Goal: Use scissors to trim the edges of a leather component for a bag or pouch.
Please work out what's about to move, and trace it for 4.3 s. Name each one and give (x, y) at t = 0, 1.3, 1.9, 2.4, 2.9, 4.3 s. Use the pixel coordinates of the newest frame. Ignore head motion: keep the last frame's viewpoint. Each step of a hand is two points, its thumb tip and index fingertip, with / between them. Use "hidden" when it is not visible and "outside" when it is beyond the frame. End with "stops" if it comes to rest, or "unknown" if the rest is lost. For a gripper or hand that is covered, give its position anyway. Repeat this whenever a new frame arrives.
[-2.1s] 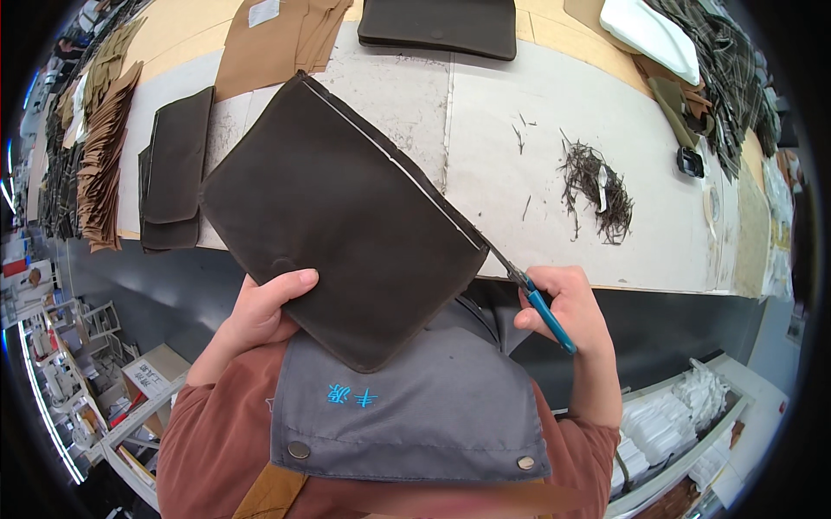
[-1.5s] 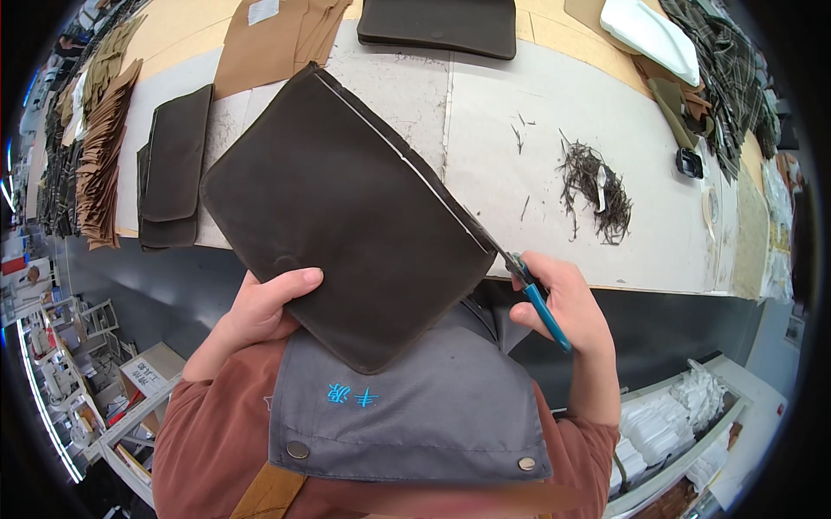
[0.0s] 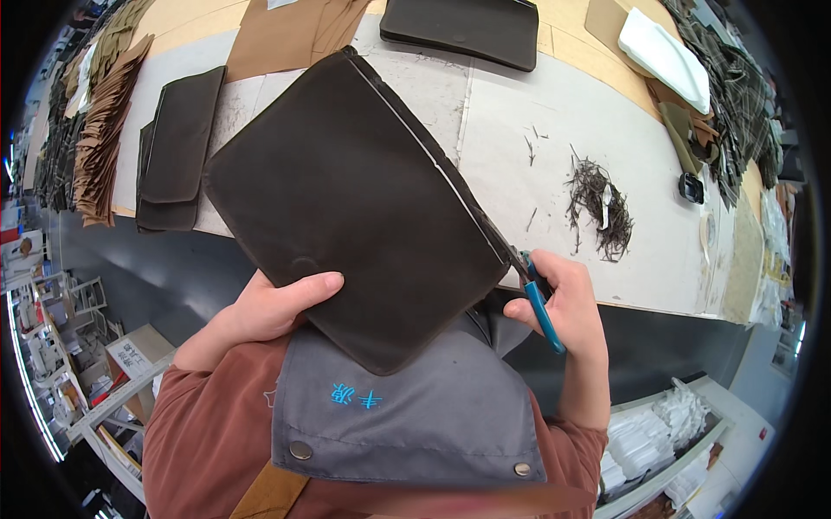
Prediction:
teal-handled scissors: (525, 274) (521, 262) (519, 262) (520, 261) (522, 264) (518, 244)
left hand: (334, 275)/(350, 241) (345, 276)/(365, 246) (348, 273)/(365, 244) (347, 271)/(363, 241) (355, 271)/(373, 242) (356, 270)/(374, 251)
right hand: (494, 315)/(540, 290) (484, 298)/(535, 280) (487, 296)/(534, 285) (485, 296)/(533, 285) (492, 297)/(534, 286) (480, 278)/(533, 262)

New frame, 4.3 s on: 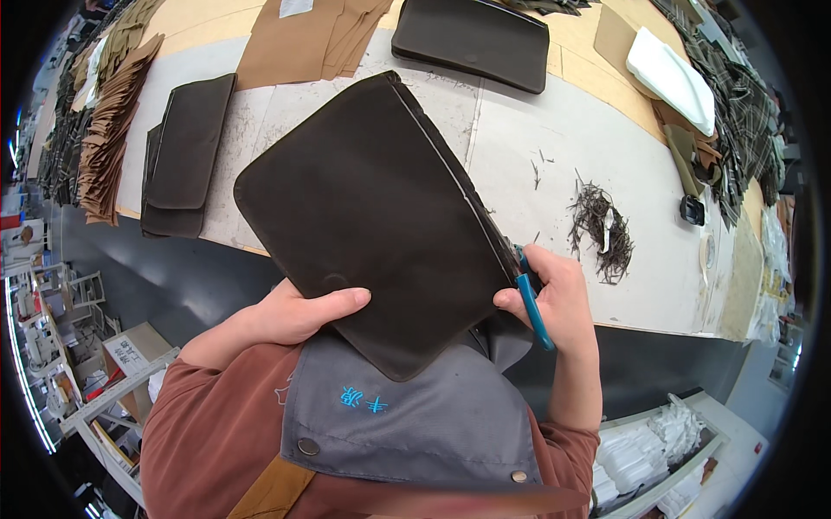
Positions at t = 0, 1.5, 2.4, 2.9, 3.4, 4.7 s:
teal-handled scissors: (519, 269) (518, 253) (518, 253) (515, 239) (515, 240) (511, 224)
dark brown leather flap: (378, 226) (388, 227) (390, 228) (391, 228) (393, 228) (398, 233)
right hand: (482, 302)/(534, 286) (480, 285)/(533, 273) (483, 285)/(536, 282) (476, 273)/(529, 261) (477, 274)/(535, 269) (474, 255)/(531, 255)

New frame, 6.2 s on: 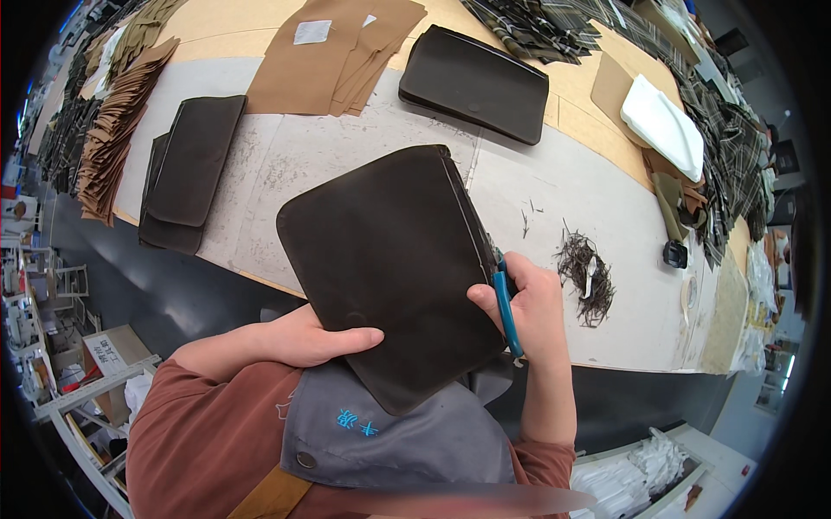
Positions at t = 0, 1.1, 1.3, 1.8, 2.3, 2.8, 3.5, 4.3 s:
teal-handled scissors: (499, 266) (572, 252) (568, 256) (549, 295) (509, 353) (513, 348) (511, 343) (507, 338)
dark brown leather flap: (392, 275) (360, 237) (354, 240) (353, 253) (357, 264) (364, 265) stops
left hand: (379, 338)/(396, 310) (348, 291)/(363, 260) (338, 294)/(356, 263) (328, 296)/(342, 260) (330, 305)/(346, 268) (335, 307)/(350, 266) (340, 303)/(354, 266) (343, 302)/(359, 271)
right hand: (457, 294)/(513, 297) (525, 263)/(542, 274) (504, 276)/(526, 273) (500, 317)/(523, 309) (488, 386)/(522, 369) (485, 389)/(525, 369) (482, 381)/(529, 369) (477, 375)/(522, 358)

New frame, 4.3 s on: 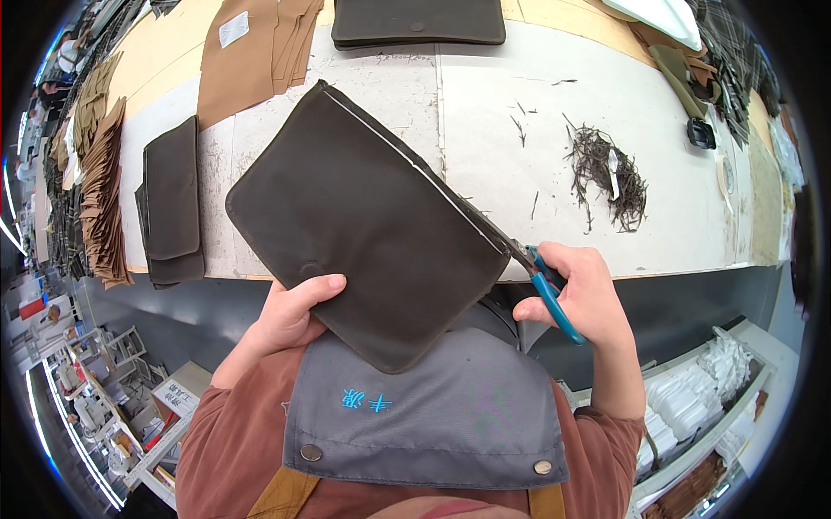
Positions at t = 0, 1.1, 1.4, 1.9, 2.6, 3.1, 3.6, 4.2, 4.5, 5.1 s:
teal-handled scissors: (531, 267) (574, 222) (538, 189) (605, 185) (599, 189) (609, 192) (581, 150) (414, 11) outside (779, 169)
dark brown leather flap: (366, 228) (372, 222) (379, 224) (328, 165) (170, 212) stops
dark brown leather flap: (418, 13) (418, 13) (418, 13) (418, 13) (418, 13) (414, 5) outside (424, 5) outside (682, 50)
left hand: (336, 278)/(348, 238) (346, 279)/(356, 238) (361, 279)/(374, 248) (299, 224)/(320, 201) (413, 65)/(421, 37) (437, 37)/(434, 30) (412, 7)/(408, 5) (414, 41)/(407, 35) (428, 39)/outside (402, 132)/(413, 109)
right hand: (505, 319)/(556, 286) (531, 264)/(561, 254) (488, 227)/(517, 208) (568, 195)/(578, 197) (557, 199)/(568, 203) (572, 202)/(580, 206) (543, 145)/(560, 149) (445, 22)/(453, 13) outside (744, 135)/(756, 152)

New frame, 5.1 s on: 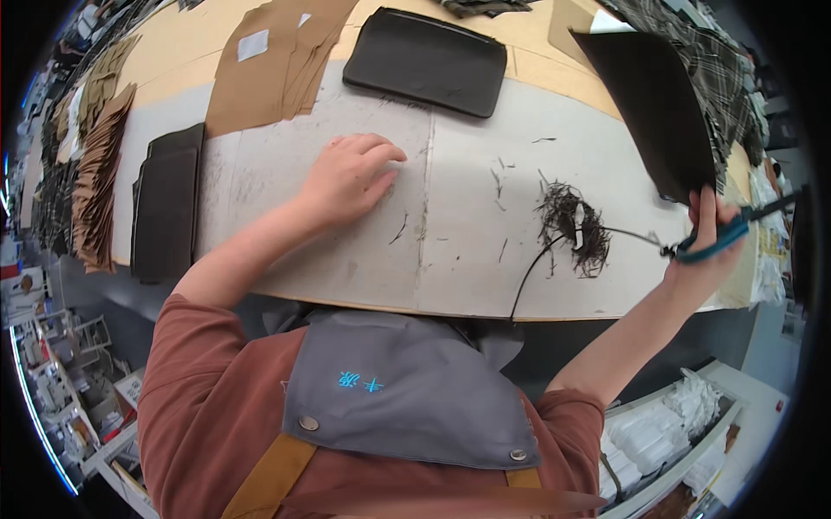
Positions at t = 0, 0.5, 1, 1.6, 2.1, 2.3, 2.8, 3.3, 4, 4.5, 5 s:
teal-handled scissors: (740, 221) (697, 292) (696, 309) (685, 281) (490, 267) (500, 296) (656, 282) (725, 334) (550, 263) (542, 278) (532, 249)
dark brown leather flap: (656, 113) (624, 192) (633, 207) (608, 183) (482, 164) (436, 172) (477, 228) (628, 217) (392, 266) (374, 288) (387, 288)
left hand: (389, 174)/(401, 154) (394, 227)/(396, 219) (504, 239)/(504, 167) (553, 212)/(567, 195) (463, 168)/(508, 186) (413, 198)/(449, 194) (437, 318)/(462, 281) (521, 210)/(535, 187) (337, 296)/(379, 271) (323, 317)/(350, 284) (358, 335)/(374, 296)
right hand: (706, 191)/(717, 206) (668, 265)/(678, 281) (669, 279)/(676, 296) (656, 256)/(668, 273) (506, 266)/(519, 236) (485, 292)/(498, 264) (588, 280)/(618, 285) (691, 295)/(702, 299) (508, 284)/(517, 281) (489, 300)/(503, 294) (483, 282)/(504, 267)

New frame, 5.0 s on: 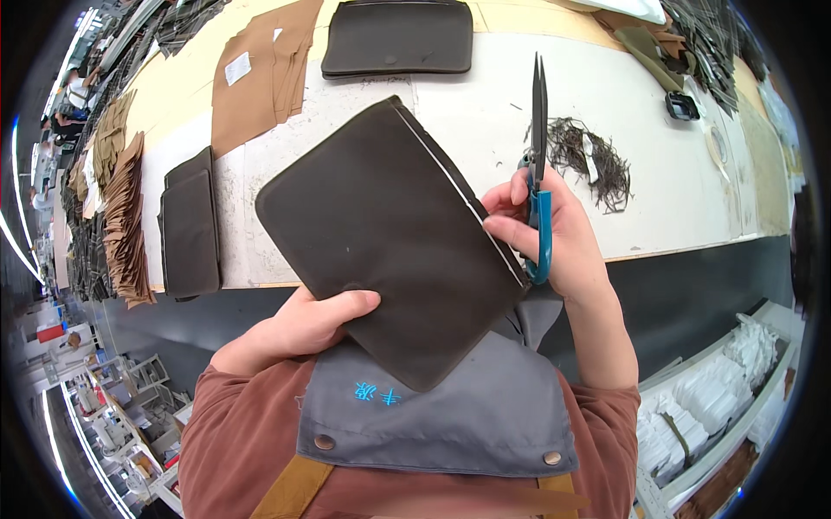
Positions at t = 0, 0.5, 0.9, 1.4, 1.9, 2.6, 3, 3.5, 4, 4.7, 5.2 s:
teal-handled scissors: (538, 179) (548, 155) (519, 185) stops
dark brown leather flap: (392, 243) (381, 233) (351, 233) (336, 252) (337, 255) (337, 251) (330, 253) (322, 261) (324, 257) (293, 193) (323, 218)
left hand: (373, 297)/(388, 260) (355, 279)/(375, 248) (341, 268)/(353, 247) (324, 294)/(340, 286) (334, 202)/(341, 184) (343, 223)/(362, 203) (302, 201)/(307, 189) (302, 212)/(309, 201) (300, 215)/(313, 194) (208, 183)/(249, 152) (308, 266)/(333, 238)
right hand: (492, 222)/(512, 203) (504, 186)/(519, 180) (529, 221)/(546, 196) (397, 208)/(394, 198) (398, 206)/(388, 196) (412, 225)/(391, 203) (393, 208)/(378, 193) (357, 213)/(336, 199) (358, 213)/(338, 195) (361, 171)/(363, 161) (396, 207)/(396, 202)

